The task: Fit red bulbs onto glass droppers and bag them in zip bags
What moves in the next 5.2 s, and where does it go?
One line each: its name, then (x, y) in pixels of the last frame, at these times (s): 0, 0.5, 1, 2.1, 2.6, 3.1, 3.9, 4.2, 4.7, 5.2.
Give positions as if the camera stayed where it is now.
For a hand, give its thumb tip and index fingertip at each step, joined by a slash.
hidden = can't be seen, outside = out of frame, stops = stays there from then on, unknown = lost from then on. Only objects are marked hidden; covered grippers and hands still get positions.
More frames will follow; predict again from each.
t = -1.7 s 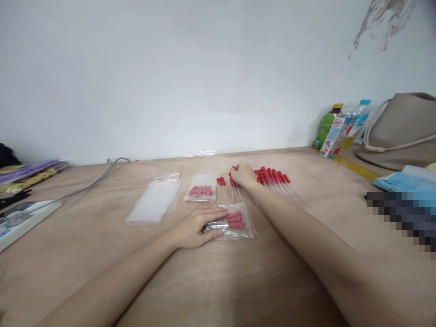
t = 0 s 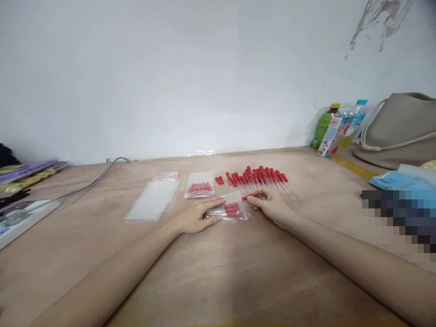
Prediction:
glass dropper with red bulb: (239, 200) (227, 203) (225, 202) hidden hidden hidden hidden hidden hidden hidden
glass dropper with red bulb: hidden hidden hidden hidden hidden (231, 182) (259, 169) (256, 181) (237, 198) (228, 203)
right hand: (247, 196)/(253, 195) (239, 198)/(236, 199) (238, 200)/(236, 202) (243, 189)/(243, 184) (218, 182)/(227, 177) (231, 179)/(234, 176) (255, 173)/(267, 156) (255, 181)/(264, 170) (243, 196)/(245, 196) (242, 199)/(239, 199)

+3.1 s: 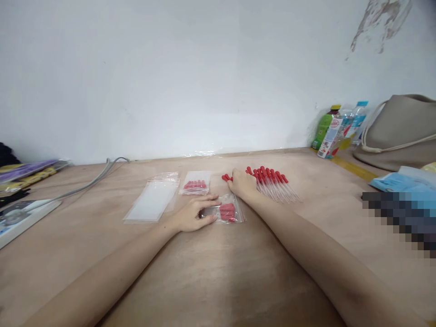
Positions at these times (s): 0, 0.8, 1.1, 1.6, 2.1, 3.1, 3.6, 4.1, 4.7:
glass dropper with red bulb: (231, 183) (259, 170) (256, 182) (237, 198) (228, 203) hidden hidden hidden hidden
right hand: (231, 179)/(234, 176) (255, 174)/(267, 157) (255, 181)/(264, 171) (243, 197)/(245, 197) (242, 200)/(239, 200) (241, 205)/(244, 205) (246, 199)/(245, 203) (241, 208)/(238, 212) (244, 229)/(239, 226)

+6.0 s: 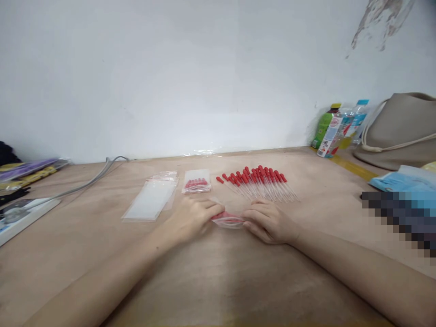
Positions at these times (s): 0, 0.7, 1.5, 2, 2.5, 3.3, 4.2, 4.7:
clear zip bag: (225, 219) (202, 183) (193, 182) (185, 182) stops
clear zip bag: (150, 196) (150, 196) (150, 196) (150, 190) (168, 195) (225, 211) stops
glass dropper with red bulb: hidden hidden hidden hidden hidden hidden (259, 186) (248, 198)
left hand: (213, 216)/(222, 214) (193, 185)/(205, 179) (198, 190)/(198, 183) (154, 194)/(142, 199) unknown
right hand: (246, 225)/(240, 220) (249, 217)/(243, 215) (242, 222)/(232, 209) (242, 221)/(232, 210) (243, 220)/(232, 210) (238, 187)/(233, 186) (262, 173)/(269, 167) (255, 194)/(255, 192)

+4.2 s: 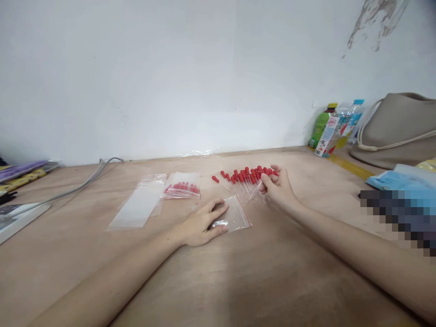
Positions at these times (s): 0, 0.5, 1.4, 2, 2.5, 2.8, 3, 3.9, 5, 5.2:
glass dropper with red bulb: (259, 186) (248, 199) (238, 213) (235, 210) (236, 212) (234, 215) (235, 216) (235, 220) stops
glass dropper with red bulb: hidden hidden hidden hidden hidden hidden hidden hidden (268, 194) (254, 202)
right hand: (262, 173)/(268, 168) (255, 195)/(255, 193) (246, 214)/(244, 214) (244, 210)/(243, 211) (246, 210)/(244, 209) (245, 213)/(248, 216) (246, 203)/(248, 212) (240, 178)/(244, 177) (274, 184)/(281, 183) (262, 199)/(267, 197)

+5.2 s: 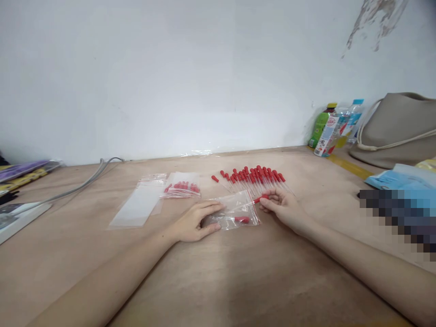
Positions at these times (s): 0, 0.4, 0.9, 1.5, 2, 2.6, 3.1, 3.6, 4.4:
glass dropper with red bulb: (253, 202) (247, 212) (236, 215) (237, 215) (237, 215) (238, 215) (238, 215) (237, 216) hidden
glass dropper with red bulb: hidden hidden hidden hidden hidden (268, 189) (270, 190) (246, 207) (233, 211)
right hand: (261, 198)/(266, 196) (255, 214)/(256, 212) (247, 213)/(251, 218) (248, 183)/(248, 186) (233, 175)/(236, 170) (269, 184)/(275, 173) (272, 186)/(279, 181) (259, 205)/(254, 204) (248, 210)/(249, 206)

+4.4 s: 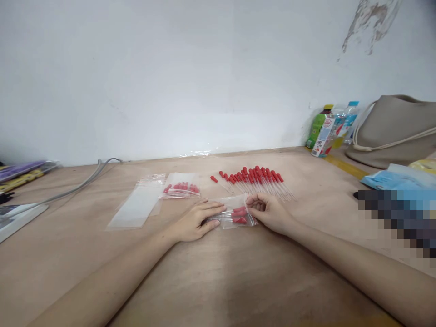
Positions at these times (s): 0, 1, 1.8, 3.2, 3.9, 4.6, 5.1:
glass dropper with red bulb: hidden hidden (234, 182) (267, 198) (243, 202) (243, 205) (232, 207)
right hand: (247, 210)/(248, 206) (234, 176)/(239, 181) (227, 186)/(233, 186) (274, 197)/(270, 197) (249, 205)/(245, 207) (251, 206)/(243, 204) (242, 202)/(245, 207)

